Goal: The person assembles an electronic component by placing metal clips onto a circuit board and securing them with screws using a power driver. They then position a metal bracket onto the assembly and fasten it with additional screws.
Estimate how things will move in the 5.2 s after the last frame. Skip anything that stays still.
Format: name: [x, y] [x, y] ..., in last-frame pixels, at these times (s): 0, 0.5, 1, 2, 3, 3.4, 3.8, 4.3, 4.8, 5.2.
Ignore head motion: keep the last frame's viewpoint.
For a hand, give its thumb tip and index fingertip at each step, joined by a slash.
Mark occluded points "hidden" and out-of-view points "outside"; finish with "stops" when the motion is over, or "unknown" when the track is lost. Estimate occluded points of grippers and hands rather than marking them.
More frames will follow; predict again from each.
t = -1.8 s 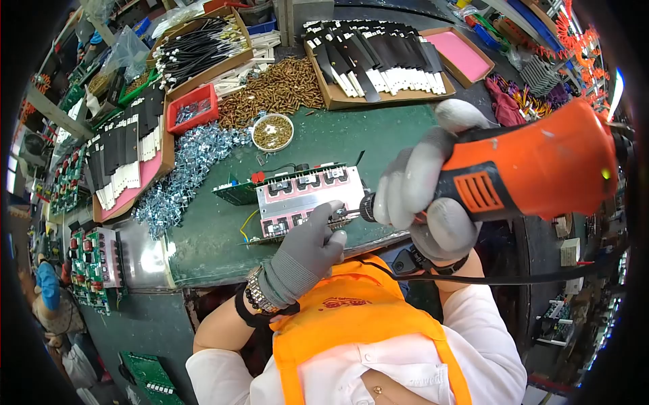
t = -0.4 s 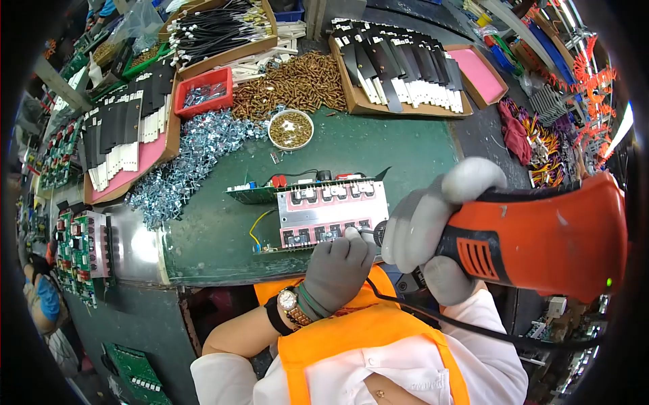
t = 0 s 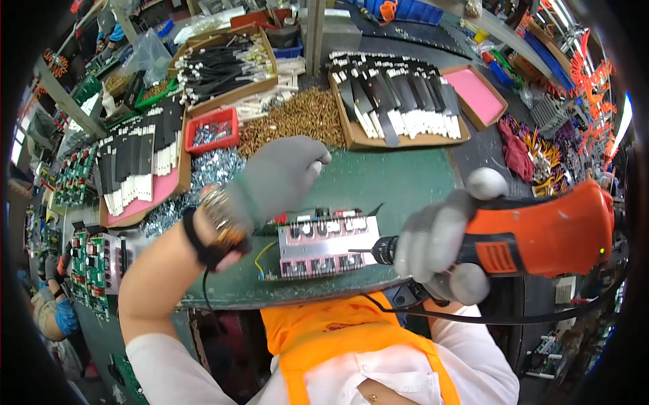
orange electric screwdriver: [502, 241] [533, 162] [547, 145] [514, 138] [503, 170] [405, 192] [371, 199] [363, 217] [240, 252] [433, 210]
short white bracket strip: hidden hidden hidden hidden [287, 185] [281, 224] [282, 226] [282, 226] [284, 229] [282, 232]
brass screw: hidden hidden [346, 177] [361, 181] [306, 231] [284, 248] stops
left hand: [317, 171]/[324, 163] [339, 154]/[335, 146] [365, 159]/[367, 150] [284, 87]/[286, 81] [290, 179]/[300, 151] [284, 220]/[292, 196] [285, 223]/[292, 199] [285, 223]/[292, 200] [284, 222]/[291, 204] [277, 180]/[282, 169]
right hand: [466, 279]/[478, 170] [523, 178]/[520, 117] [551, 159]/[548, 99] [520, 140]/[511, 106] [509, 194]/[489, 106] [390, 229]/[375, 105] [352, 231]/[346, 111] [342, 255]/[339, 124] [240, 322]/[209, 199] [393, 269]/[396, 106]

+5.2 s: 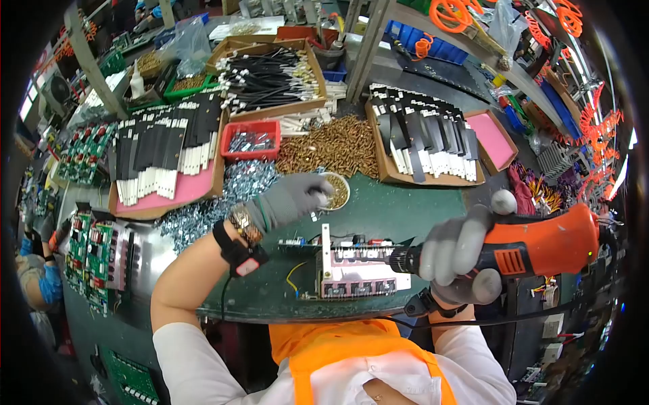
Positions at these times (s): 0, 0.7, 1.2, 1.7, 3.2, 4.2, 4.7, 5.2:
orange electric screwdriver: [510, 250] [527, 237] [563, 271] [559, 296] [517, 224] [509, 215] [453, 208] [405, 200]
brass screw: hidden hidden [373, 229] [369, 261] [332, 241] [340, 257] [322, 255] hidden
left hand: [327, 204]/[330, 194] [341, 151]/[344, 148] [374, 234]/[374, 229] [362, 270]/[365, 266] [319, 242]/[329, 231] [317, 241]/[325, 224] [326, 235]/[331, 220] [326, 235]/[332, 225]
right hand: [480, 287]/[495, 181] [501, 255]/[510, 196] [544, 293]/[566, 226] [534, 326]/[566, 245] [511, 244]/[505, 163] [504, 234]/[496, 159] [406, 240]/[408, 161] [333, 248]/[347, 181]

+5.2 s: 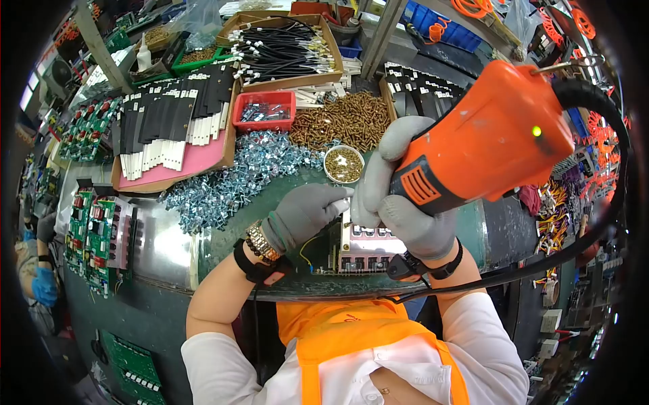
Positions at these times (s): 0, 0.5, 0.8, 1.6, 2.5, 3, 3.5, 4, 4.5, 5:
orange electric screwdriver: [451, 157] [484, 200] [470, 218] [520, 249] [483, 265] [489, 264] [501, 261] [481, 220] stops
long white bracket strip: hidden hidden hidden hidden hidden hidden [410, 108] [411, 110] [421, 139] [270, 218]
left hand: [344, 206]/[350, 196] [346, 204]/[349, 195] [348, 205]/[351, 196] [348, 202]/[351, 188] [397, 136]/[386, 130] [407, 133]/[399, 133] [416, 124]/[414, 132] [417, 125]/[415, 132] [428, 175]/[409, 153] [286, 271]/[274, 237]
right hand: [378, 205]/[390, 137] [417, 247]/[424, 148] [415, 281]/[419, 172] [522, 269]/[537, 212] [487, 260]/[507, 242] [495, 258]/[513, 242] [509, 261]/[529, 237] [485, 226]/[492, 209] [452, 161]/[447, 158] [395, 110]/[399, 110]

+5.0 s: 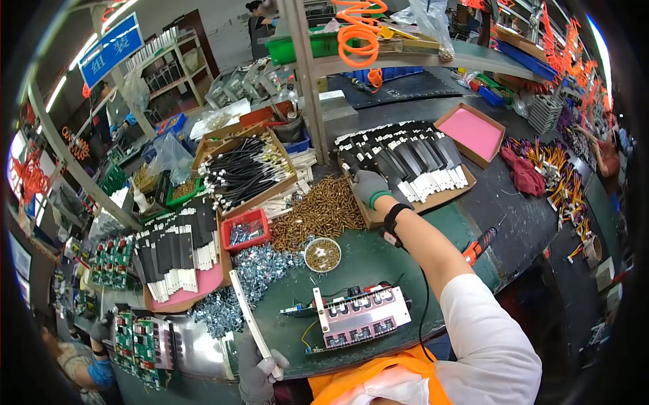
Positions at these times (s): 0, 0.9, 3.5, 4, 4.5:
long white bracket strip: [253, 322] [301, 315] hidden hidden hidden
black insulating sheet: [351, 162] [353, 221] hidden hidden [375, 305]
left hand: [272, 356]/[264, 333] [312, 337]/[315, 313] unknown
right hand: [354, 184]/[359, 181] [363, 217]/[360, 219] unknown

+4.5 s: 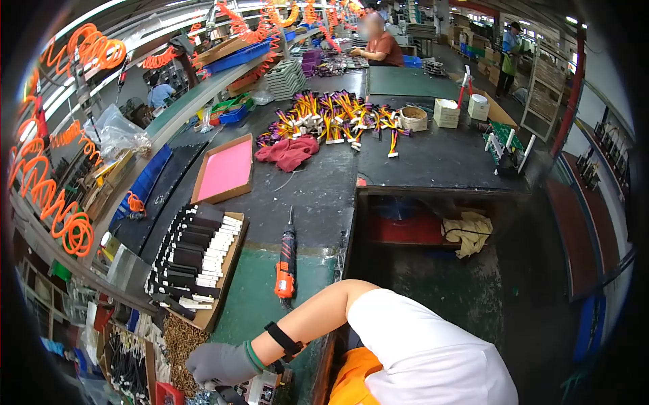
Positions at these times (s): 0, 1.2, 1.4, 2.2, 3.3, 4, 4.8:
orange electric screwdriver: [286, 263] [286, 263] [286, 263] [227, 263] [196, 340] [165, 360] [185, 385]
long white bracket strip: hidden hidden [244, 404] [279, 392] [274, 372] stops
black insulating sheet: [231, 395] [242, 399] [238, 396] [270, 382] [263, 362] stops
left hand: outside outside outside [284, 403]/outside [299, 382]/[296, 371] [286, 379]/[304, 374] [280, 378]/[301, 369]
right hand: [212, 385]/[210, 382] [229, 388]/[228, 383] [220, 358]/[206, 358] [227, 286]/[206, 245] [200, 352]/[166, 317] [177, 373]/[147, 346] [202, 402]/[179, 376]

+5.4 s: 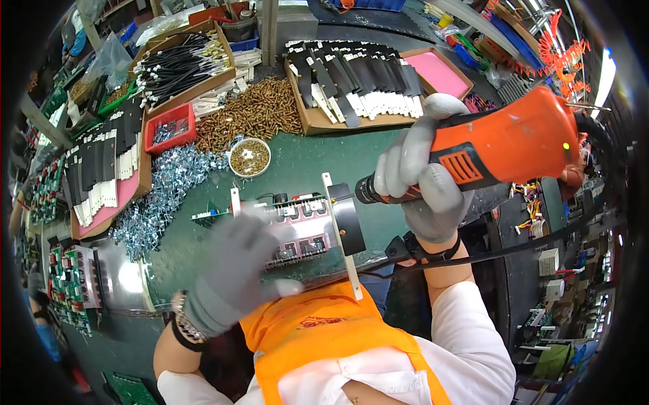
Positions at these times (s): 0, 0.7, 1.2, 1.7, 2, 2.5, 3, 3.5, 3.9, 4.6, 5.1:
orange electric screwdriver: [472, 154] [428, 113] [480, 158] [488, 171] [565, 212] [553, 236] [531, 177] [504, 135] [525, 129] [513, 188] [515, 175]
small metal clip: hidden hidden hidden hidden hidden hidden hidden hidden [182, 112] [244, 198] [290, 132]
left hand: [303, 300]/[298, 242] [253, 227]/[243, 171] [249, 161]/[255, 161] [249, 153]/[249, 147] [268, 171]/[268, 165] [277, 216]/[279, 212] [264, 222]/[267, 204] [185, 124]/[181, 126] [184, 111]/[189, 107] [234, 200]/[244, 170] [197, 68]/[195, 65]
right hand: [423, 169]/[427, 88] [378, 132]/[385, 88] [438, 180]/[444, 95] [454, 201]/[461, 109] [557, 244]/[576, 141] [539, 289]/[587, 175] [535, 200]/[516, 83] [505, 139]/[496, 75] [526, 147]/[511, 49] [519, 227]/[525, 63] [515, 189]/[520, 112]

